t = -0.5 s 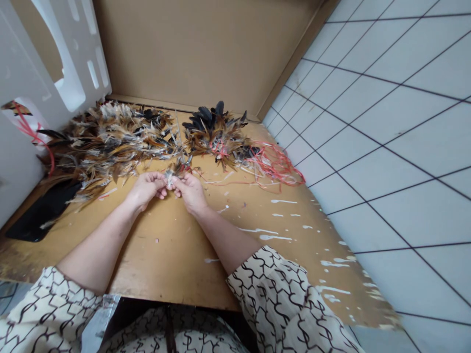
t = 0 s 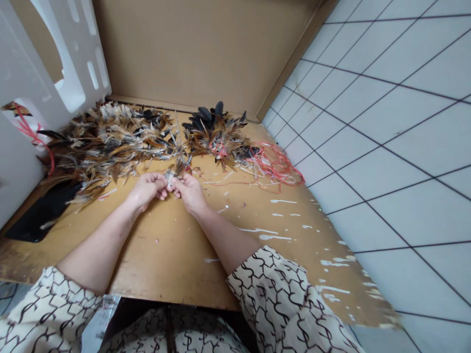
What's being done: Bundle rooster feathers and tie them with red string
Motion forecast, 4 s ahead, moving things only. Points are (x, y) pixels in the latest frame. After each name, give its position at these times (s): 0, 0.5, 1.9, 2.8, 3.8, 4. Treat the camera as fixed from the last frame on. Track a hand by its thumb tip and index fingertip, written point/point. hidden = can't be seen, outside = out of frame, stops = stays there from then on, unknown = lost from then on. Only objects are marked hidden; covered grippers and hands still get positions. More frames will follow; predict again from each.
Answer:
small bunch of rooster feathers: (171, 176) (172, 177) (173, 174) (173, 173) (152, 166) (149, 163)
left hand: (177, 181)/(169, 184) (176, 182)/(169, 184) (176, 182)/(173, 186) (175, 185)/(172, 186) (156, 168)/(152, 168) (153, 167)/(149, 167)
right hand: (168, 175)/(173, 179) (169, 175)/(176, 178) (170, 180)/(172, 181) (168, 179)/(171, 181) (179, 168)/(181, 169) (174, 174)/(167, 172)

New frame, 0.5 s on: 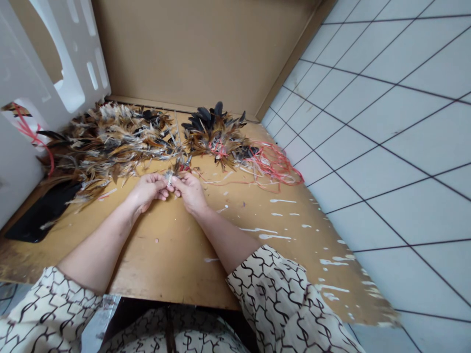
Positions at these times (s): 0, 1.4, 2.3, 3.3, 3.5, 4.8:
small bunch of rooster feathers: (171, 176) (173, 174) (173, 173) (152, 166) (149, 163) (165, 168)
left hand: (176, 182)/(168, 184) (175, 182)/(172, 186) (175, 185)/(172, 186) (156, 168)/(151, 168) (153, 167)/(149, 167) (168, 173)/(160, 177)
right hand: (169, 175)/(176, 178) (169, 179)/(172, 181) (168, 179)/(171, 181) (179, 168)/(181, 169) (174, 174)/(167, 172) (169, 179)/(164, 180)

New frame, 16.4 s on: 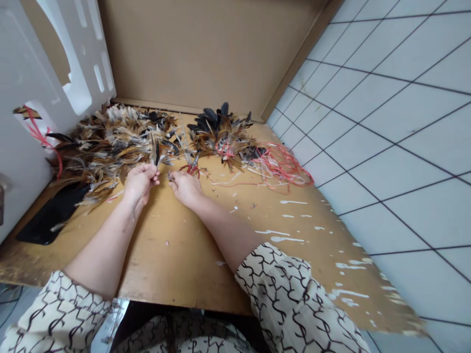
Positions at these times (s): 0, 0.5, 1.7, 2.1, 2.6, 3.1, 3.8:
small bunch of rooster feathers: (156, 154) (163, 157) (162, 157) (163, 158) (171, 160) (174, 161) (160, 158)
small brown and white feather: (170, 178) (172, 176) (180, 173) (180, 173) (179, 174) (180, 173) hidden
left hand: (158, 169)/(156, 169) (166, 169)/(161, 172) (165, 169)/(160, 172) (168, 169)/(163, 173) (175, 173)/(169, 176) (178, 173)/(170, 176) (166, 171)/(164, 173)
right hand: (171, 183)/(167, 180) (174, 170)/(179, 174) (181, 168)/(186, 172) (181, 168)/(188, 170) (183, 168)/(184, 169) (183, 167)/(185, 166) (179, 167)/(185, 168)

